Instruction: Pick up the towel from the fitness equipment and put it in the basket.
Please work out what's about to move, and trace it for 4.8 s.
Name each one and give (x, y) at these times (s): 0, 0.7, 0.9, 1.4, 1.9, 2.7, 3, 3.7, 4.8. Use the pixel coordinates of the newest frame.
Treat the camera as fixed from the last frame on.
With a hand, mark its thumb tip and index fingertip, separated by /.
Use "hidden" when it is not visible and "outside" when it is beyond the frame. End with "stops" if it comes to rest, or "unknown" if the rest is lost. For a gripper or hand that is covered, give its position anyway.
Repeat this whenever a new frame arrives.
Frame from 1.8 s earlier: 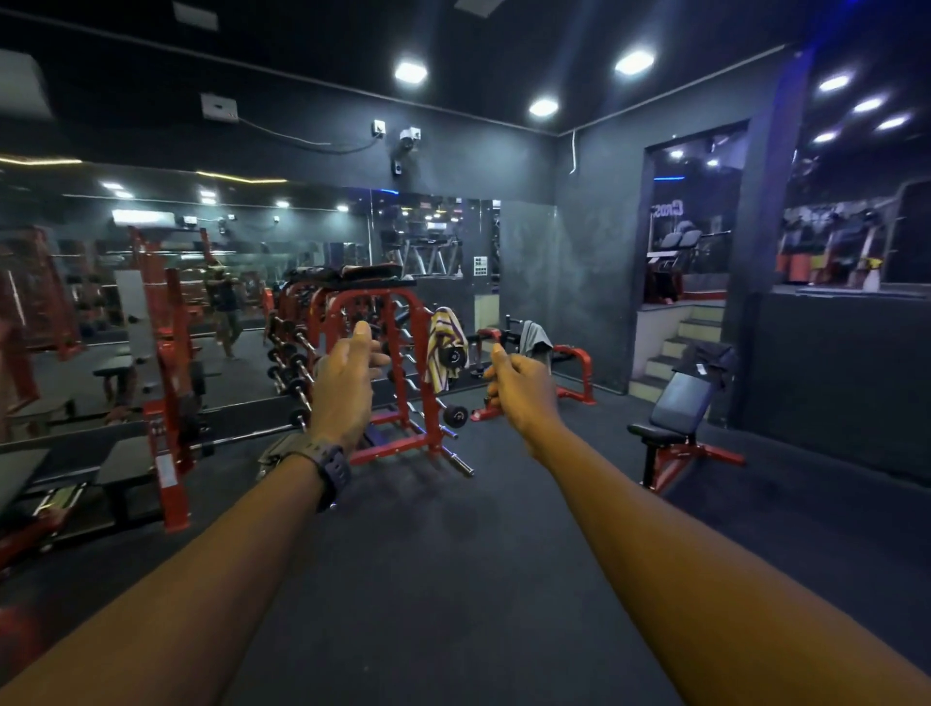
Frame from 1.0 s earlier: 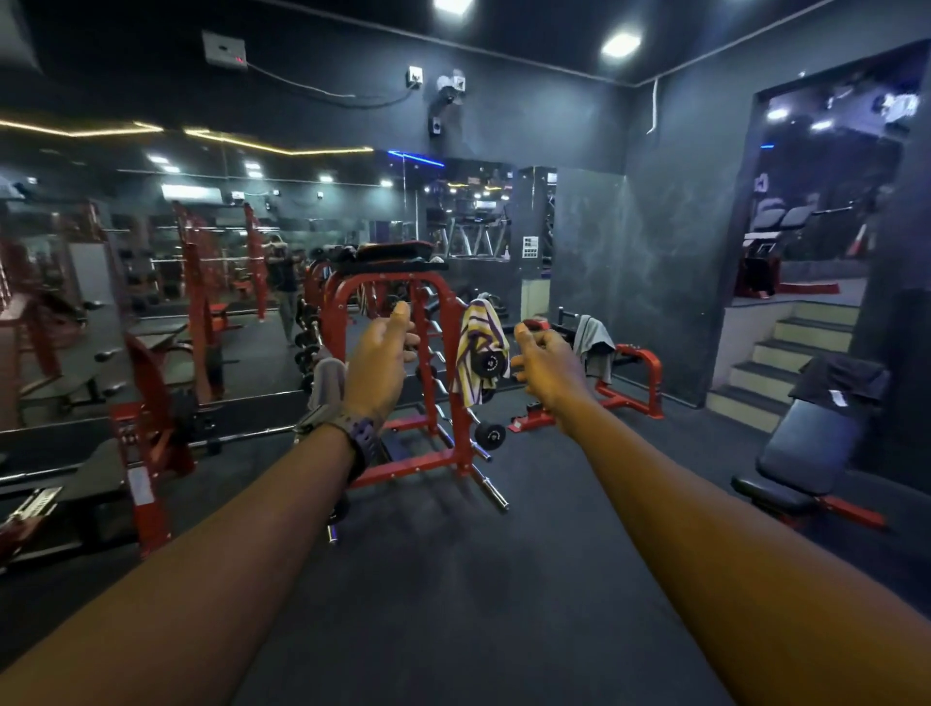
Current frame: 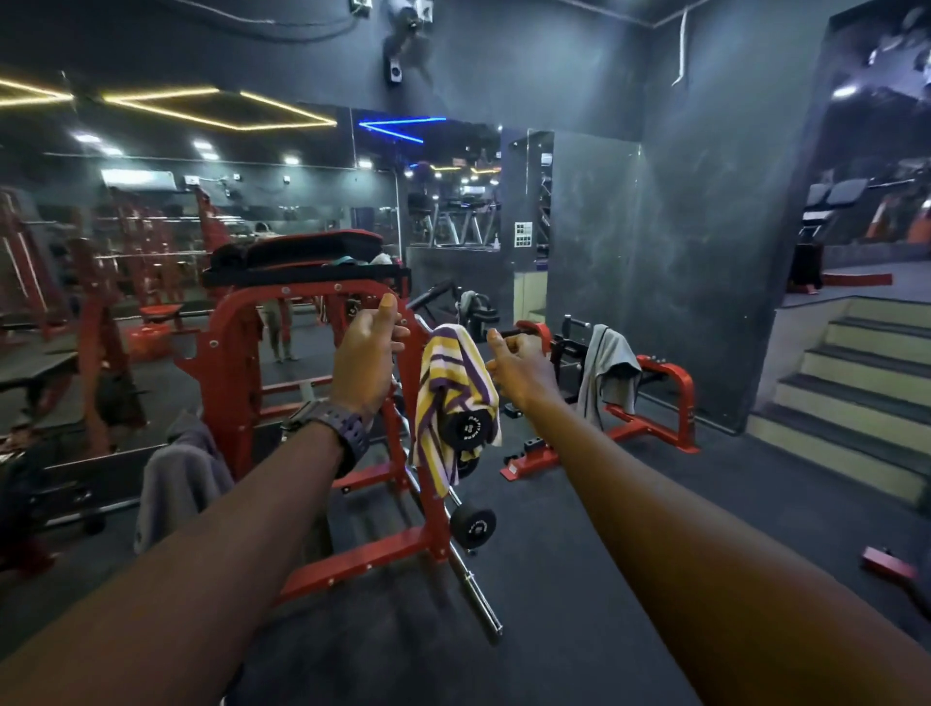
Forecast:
yellow, purple and white striped towel: (452, 399) (452, 399) (452, 399) (451, 398) (453, 388) (437, 381) (392, 349) (259, 463) (251, 475)
dark gray towel: (182, 488) (182, 488) (182, 488) (182, 488) (182, 488) (182, 488) (182, 488) (182, 488) (200, 510)
left hand: (389, 290)/(407, 322) (424, 278)/(432, 294) (432, 282)/(436, 297) (425, 291)/(430, 305) (414, 277)/(420, 290) (407, 279)/(411, 292) (344, 267)/(349, 285) (197, 335)/(207, 356) (182, 410)/(179, 430)
right hand: (489, 328)/(489, 348) (461, 306)/(462, 318) (456, 308)/(458, 318) (430, 342)/(434, 332) (435, 305)/(439, 315) (418, 311)/(421, 314) (363, 271)/(371, 281) (246, 351)/(265, 359) (212, 403)/(230, 402)

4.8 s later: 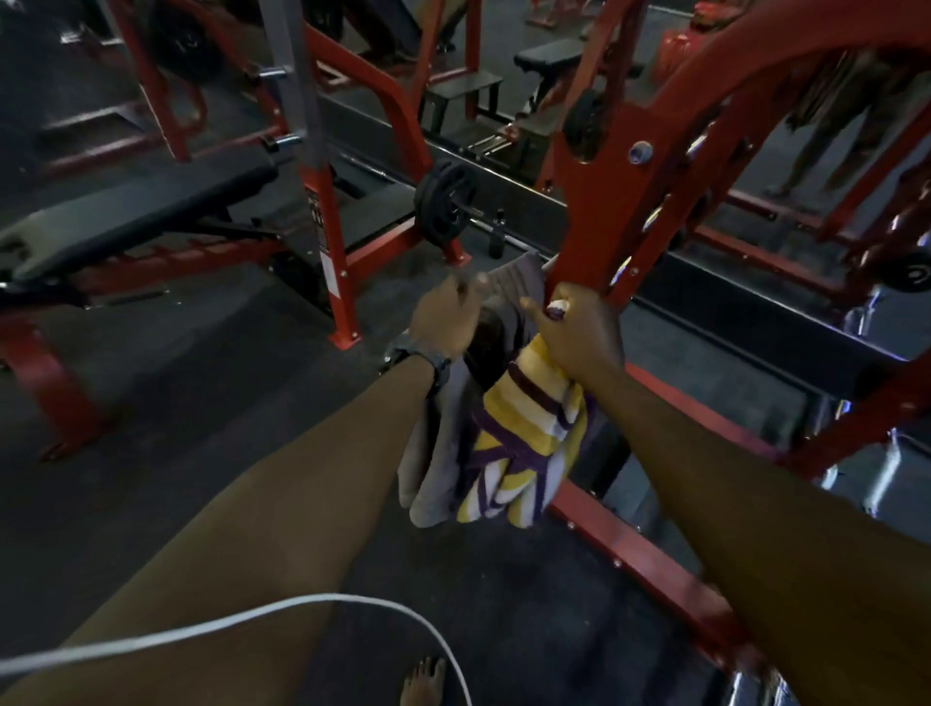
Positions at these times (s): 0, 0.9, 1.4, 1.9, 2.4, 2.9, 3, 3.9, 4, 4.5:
yellow, purple and white striped towel: (524, 434) (519, 361) hidden hidden hidden hidden hidden hidden hidden hidden
dark gray towel: (454, 408) (359, 336) hidden hidden hidden hidden hidden hidden hidden hidden
left hand: (483, 277)/(470, 302) (212, 19)/(223, 79) unknown
right hand: (528, 299)/(556, 324) outside unknown

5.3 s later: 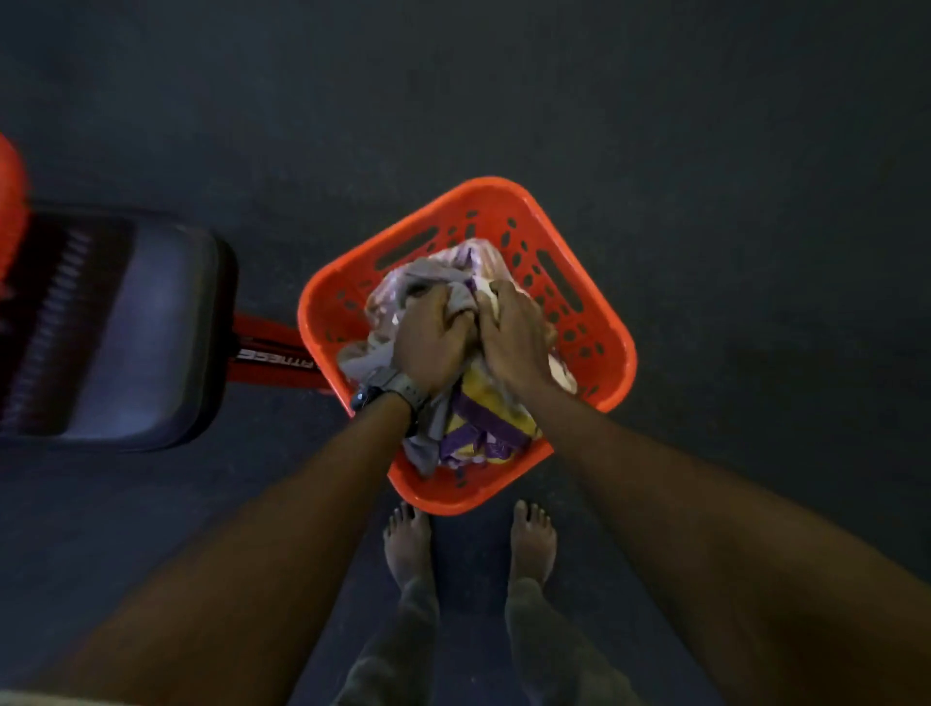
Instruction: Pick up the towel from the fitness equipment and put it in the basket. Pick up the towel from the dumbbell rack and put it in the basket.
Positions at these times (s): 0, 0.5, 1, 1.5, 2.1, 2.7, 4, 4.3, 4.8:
yellow, purple and white striped towel: (492, 412) (490, 410) (501, 393) (501, 393) hidden hidden hidden hidden hidden
dark gray towel: (412, 349) (405, 365) (422, 375) (422, 375) hidden hidden hidden hidden hidden
left hand: (465, 315)/(461, 317) (468, 345)/(451, 322) (491, 152)/(475, 188) unknown
right hand: (477, 299)/(485, 294) (475, 339)/(481, 313) (503, 175)/(491, 215) unknown

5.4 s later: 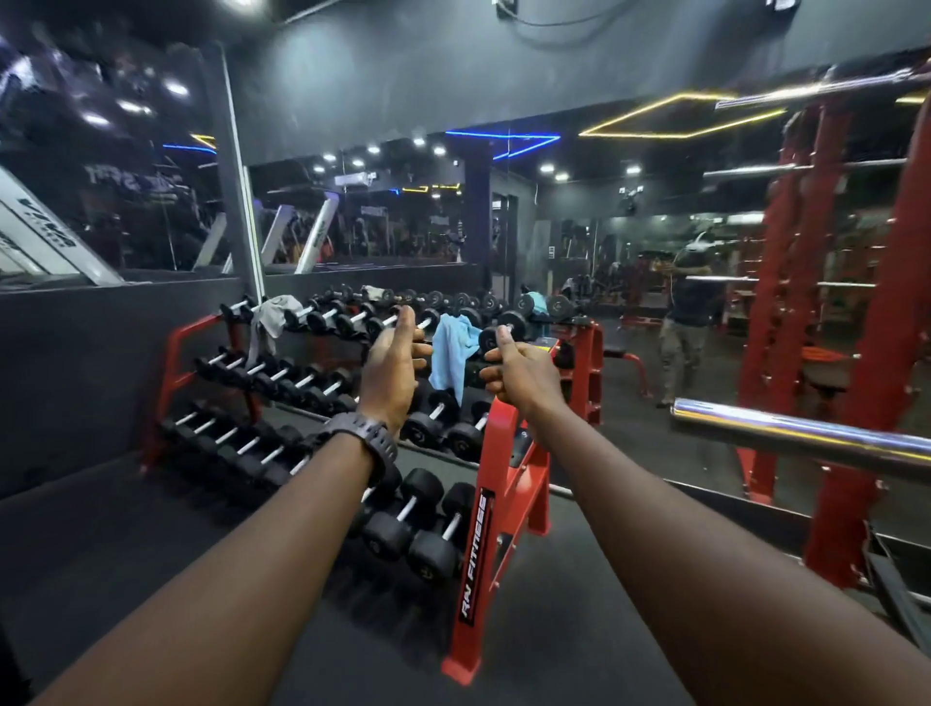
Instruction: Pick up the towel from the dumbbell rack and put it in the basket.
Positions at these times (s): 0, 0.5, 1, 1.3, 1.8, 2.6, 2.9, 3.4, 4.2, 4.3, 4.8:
light blue towel: (452, 352) (452, 352) (452, 352) (452, 352) (452, 352) (450, 349) (438, 322) (358, 306) (271, 319) (268, 317) (256, 315)
left hand: (406, 302)/(425, 331) (418, 285)/(432, 304) (422, 280)/(431, 294) (413, 285)/(422, 297) (421, 288)/(429, 300) (427, 293)/(435, 304) (417, 277)/(424, 288) (317, 258)/(322, 269) (221, 267)/(229, 276) (223, 268)/(230, 277) (212, 267)/(220, 276)
right hand: (498, 327)/(485, 362) (479, 300)/(472, 322) (465, 299)/(459, 314) (444, 301)/(438, 313) (445, 302)/(440, 312) (451, 319)/(456, 319) (438, 290)/(442, 290) (351, 272)/(355, 270) (263, 278)/(270, 282) (261, 278)/(268, 282) (251, 281)/(258, 284)

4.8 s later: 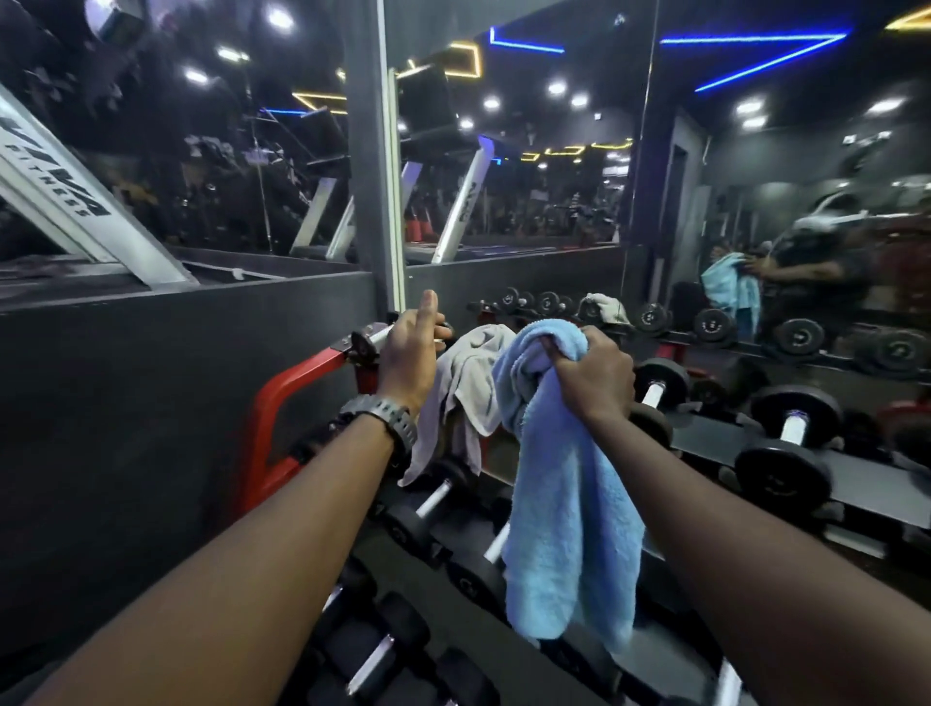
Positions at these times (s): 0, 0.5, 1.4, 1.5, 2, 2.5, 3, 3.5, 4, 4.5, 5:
light blue towel: (567, 488) (474, 431) (476, 418) (475, 415) (485, 355) (438, 497) hidden hidden hidden hidden hidden
off-white towel: (463, 386) (463, 386) (461, 371) (466, 373) (440, 329) (409, 369) hidden hidden hidden hidden hidden
left hand: (424, 290)/(443, 324) (382, 276)/(400, 300) (478, 357)/(477, 353) (479, 369)/(478, 363) (466, 275)/(468, 278) (427, 217)/(497, 233) unknown
right hand: (547, 341)/(563, 348) (484, 325)/(500, 332) (483, 349)/(497, 358) (484, 350)/(495, 360) (501, 279)/(514, 293) (431, 169)/(427, 200) unknown

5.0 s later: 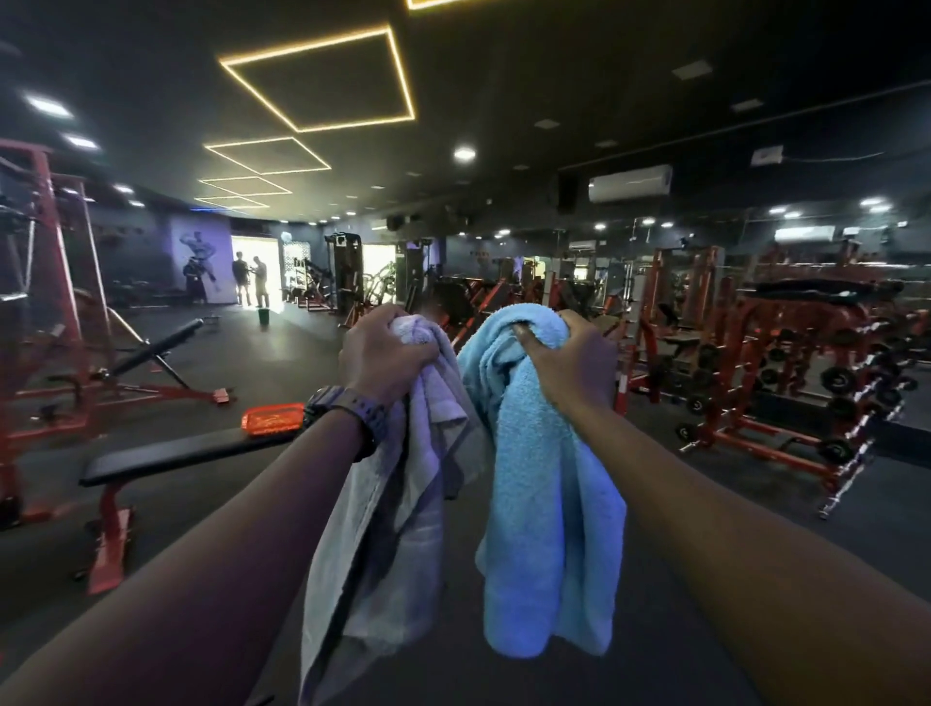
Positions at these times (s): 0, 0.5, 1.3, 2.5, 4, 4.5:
light blue towel: (544, 480) (533, 368) (465, 330) (410, 323) (376, 428) (380, 406)
off-white towel: (386, 502) (481, 364) (441, 324) (400, 318) (359, 430) (366, 406)
left hand: (435, 338)/(417, 334) (460, 307)/(451, 306) (432, 295)/(426, 293) (393, 312)/(388, 311) (371, 433)/(363, 431) (361, 393)/(354, 398)
right hand: (518, 321)/(540, 338) (508, 306)/(521, 316) (452, 294)/(459, 300) (398, 312)/(401, 316) (373, 435)/(369, 431) (363, 396)/(364, 399)

